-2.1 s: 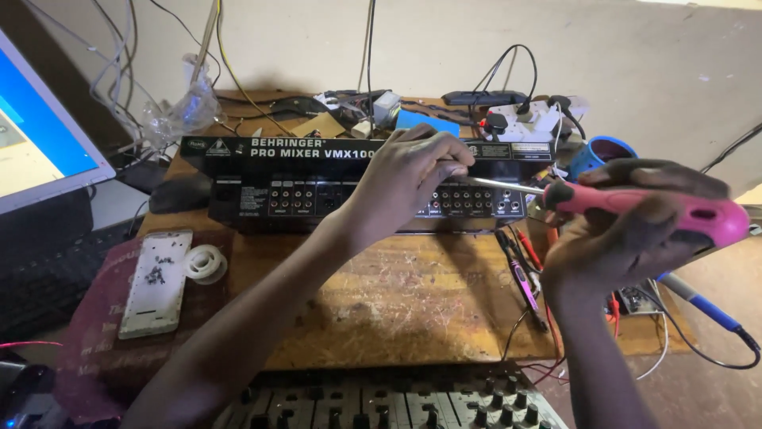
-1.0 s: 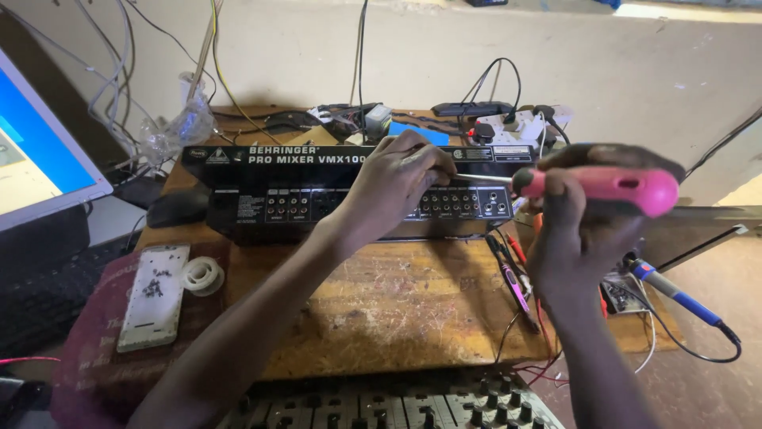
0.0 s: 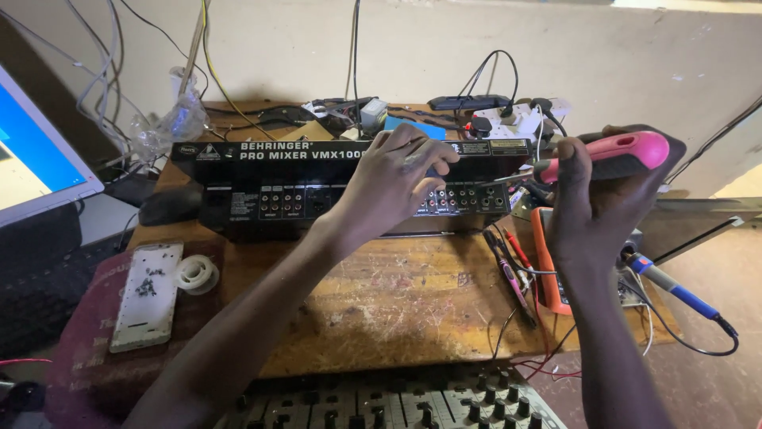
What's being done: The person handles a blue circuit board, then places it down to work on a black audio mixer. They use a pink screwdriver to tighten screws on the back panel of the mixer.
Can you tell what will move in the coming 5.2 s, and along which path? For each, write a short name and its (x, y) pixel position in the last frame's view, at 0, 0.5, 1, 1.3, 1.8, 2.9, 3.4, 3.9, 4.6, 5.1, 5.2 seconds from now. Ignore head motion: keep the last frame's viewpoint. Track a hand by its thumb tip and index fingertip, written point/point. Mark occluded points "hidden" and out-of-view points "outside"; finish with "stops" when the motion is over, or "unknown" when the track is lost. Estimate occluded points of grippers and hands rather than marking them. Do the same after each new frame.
pink and black screwdriver: (577, 163) (566, 174) (564, 174) (562, 175) (547, 145) (522, 140) (519, 148) (531, 147) (524, 136) (519, 134) (517, 137)
left hand: (444, 185)/(451, 160) (446, 187)/(450, 160) (448, 187)/(451, 161) (447, 190)/(451, 161) (473, 193)/(485, 164) (476, 181)/(482, 155) (476, 188)/(481, 159) (467, 175)/(485, 171) (488, 183)/(478, 157) (473, 175)/(480, 169) (483, 174)/(483, 159)
right hand: (575, 135)/(613, 140) (562, 147)/(596, 157) (559, 149)/(590, 158) (555, 151)/(591, 158) (522, 136)/(571, 111) (499, 158)/(539, 124) (495, 167)/(499, 135) (511, 152)/(524, 97) (492, 146)/(536, 107) (523, 150)/(521, 100) (506, 150)/(512, 122)

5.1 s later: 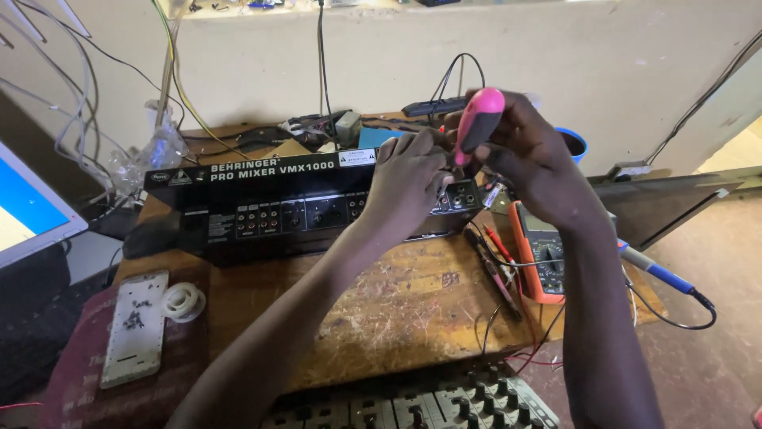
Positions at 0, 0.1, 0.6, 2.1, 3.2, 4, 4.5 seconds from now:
pink and black screwdriver: (469, 137) (470, 140) (470, 145) (466, 144) (355, 227) (357, 240) (371, 251)
black Behringer audio mixer: (324, 205) (325, 204) (324, 203) (328, 205) (337, 193) (331, 189) (331, 189)
left hand: (441, 179)/(447, 172) (450, 177)/(450, 163) (444, 182)/(440, 173) (400, 184)/(404, 139) (293, 183)/(262, 150) (273, 321)/(277, 302) (298, 337)/(289, 320)
right hand: (474, 152)/(468, 105) (461, 153)/(464, 126) (447, 171)/(447, 139) (442, 166)/(477, 141) (362, 236)/(340, 206) (322, 254)/(331, 242) (341, 252)/(346, 260)

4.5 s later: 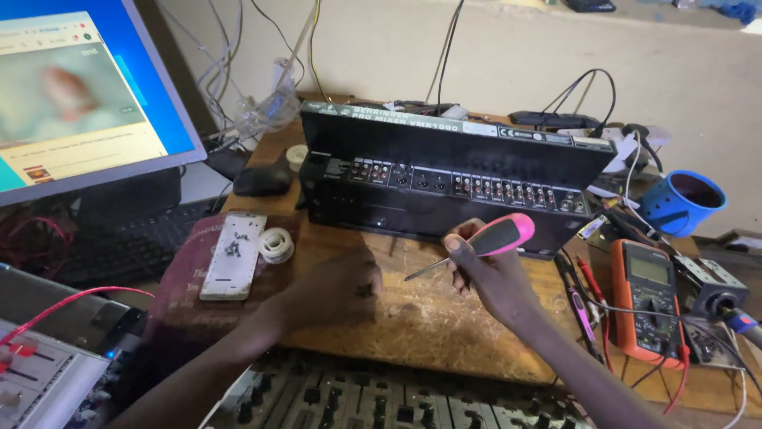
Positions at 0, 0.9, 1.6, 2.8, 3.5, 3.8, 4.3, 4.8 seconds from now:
pink and black screwdriver: (476, 245) (553, 237) (581, 202) (603, 103) (594, 98) stops
small screw: hidden (427, 254) (483, 251) (534, 190) (537, 176) (537, 175) hidden hidden
left hand: (376, 306)/(370, 288) (429, 260)/(430, 251) (487, 261)/(486, 256) (533, 186)/(548, 170) (531, 176)/(543, 162) (534, 172)/(545, 160) (551, 158)/(554, 162) (553, 156)/(558, 161)
right hand: (448, 238)/(446, 248) (524, 214)/(516, 232) (544, 190)/(553, 166) (588, 103)/(599, 89) (580, 106)/(586, 92) (574, 110)/(586, 94) (562, 116)/(576, 82) (565, 119)/(570, 77)

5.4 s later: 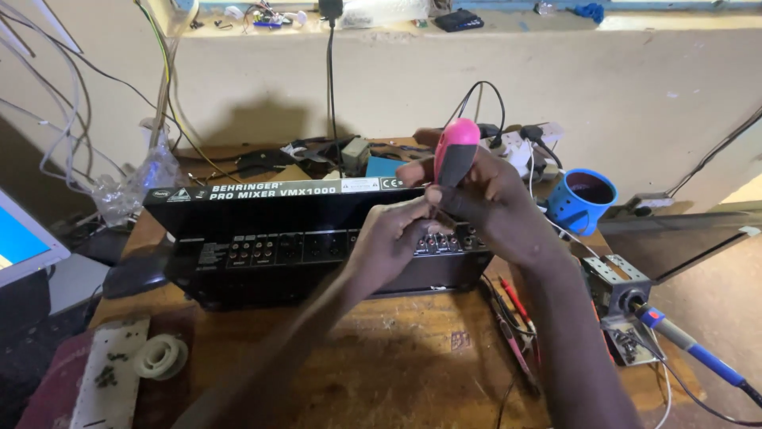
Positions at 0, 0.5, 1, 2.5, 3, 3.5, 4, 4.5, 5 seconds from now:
pink and black screwdriver: (450, 170) (440, 169) (441, 166) (288, 308) (277, 312) (383, 262) (406, 271) (418, 265) (420, 179)
small screw: hidden hidden hidden hidden hidden (330, 345) (343, 349) (349, 342) (395, 266)
left hand: (433, 219)/(448, 209) (432, 214)/(436, 211) (437, 215)/(432, 207) (273, 400)/(276, 390) (270, 408)/(265, 405) (332, 350)/(326, 336) (344, 356)/(333, 334) (347, 350)/(336, 325) (400, 262)/(396, 254)
right hand: (427, 194)/(416, 144) (435, 202)/(421, 156) (426, 196)/(426, 163) (273, 339)/(288, 321) (264, 344)/(277, 323) (359, 287)/(372, 247) (382, 298)/(390, 270) (394, 290)/(400, 265) (396, 200)/(434, 189)

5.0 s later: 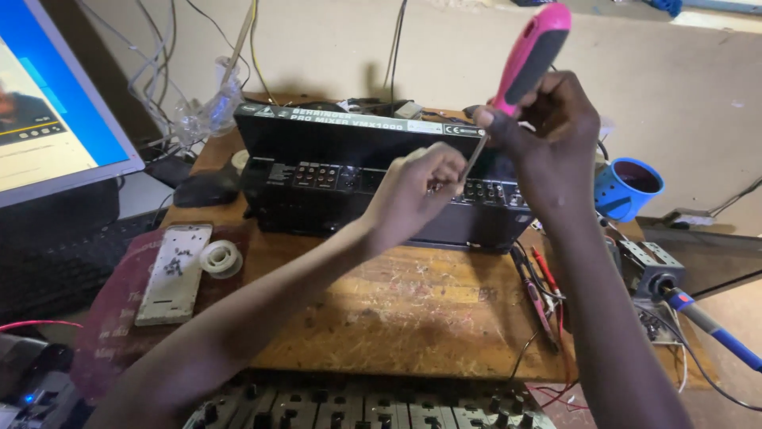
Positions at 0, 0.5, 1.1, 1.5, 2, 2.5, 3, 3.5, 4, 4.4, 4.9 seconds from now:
pink and black screwdriver: (508, 93) (502, 104) (497, 111) (497, 99) (489, 100) (496, 116) (497, 109) (510, 108) (500, 107) (499, 109) (497, 120)
left hand: (462, 187)/(461, 177) (459, 179)/(465, 173) (467, 179)/(469, 163) (465, 159)/(478, 160) (474, 167)/(476, 154) (467, 169)/(472, 165) (472, 169)/(470, 158) (482, 171)/(481, 156) (485, 171)/(491, 161) (487, 175)/(493, 161) (393, 230)/(392, 234)
right hand: (482, 112)/(519, 103) (481, 121)/(515, 113) (473, 127)/(506, 117) (479, 114)/(489, 85) (465, 120)/(473, 87) (453, 133)/(470, 109) (459, 127)/(486, 114) (463, 121)/(484, 127) (473, 120)/(496, 111) (476, 126)/(481, 106) (453, 123)/(480, 122)

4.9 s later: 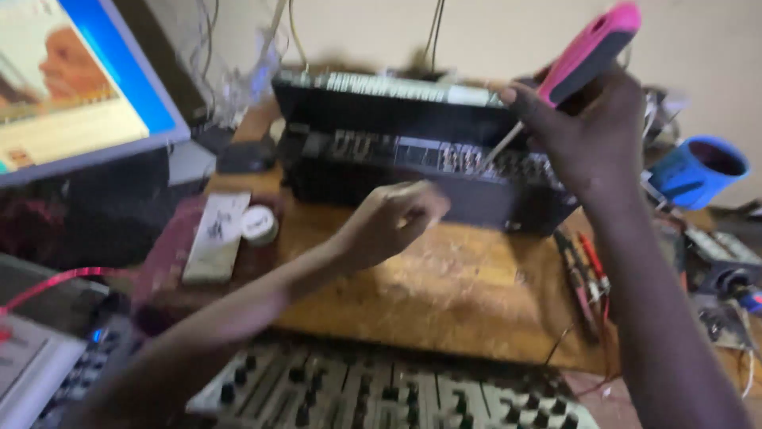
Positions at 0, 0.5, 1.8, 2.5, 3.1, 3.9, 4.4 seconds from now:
pink and black screwdriver: (557, 87) (468, 141) (581, 107) (597, 98) (548, 63) (530, 69) (529, 70)
small screw: hidden hidden (460, 193) (472, 189) (490, 155) (481, 157) hidden
left hand: (429, 207)/(428, 211) (346, 296)/(344, 291) (452, 199)/(465, 185) (467, 197)/(484, 164) (492, 152)/(508, 123) (476, 157)/(492, 134) (497, 156)/(497, 131)
right hand: (504, 90)/(536, 89) (431, 152)/(453, 139) (537, 103)/(573, 81) (549, 97)/(588, 71) (507, 68)/(549, 32) (492, 77)/(528, 57) (485, 83)/(529, 63)

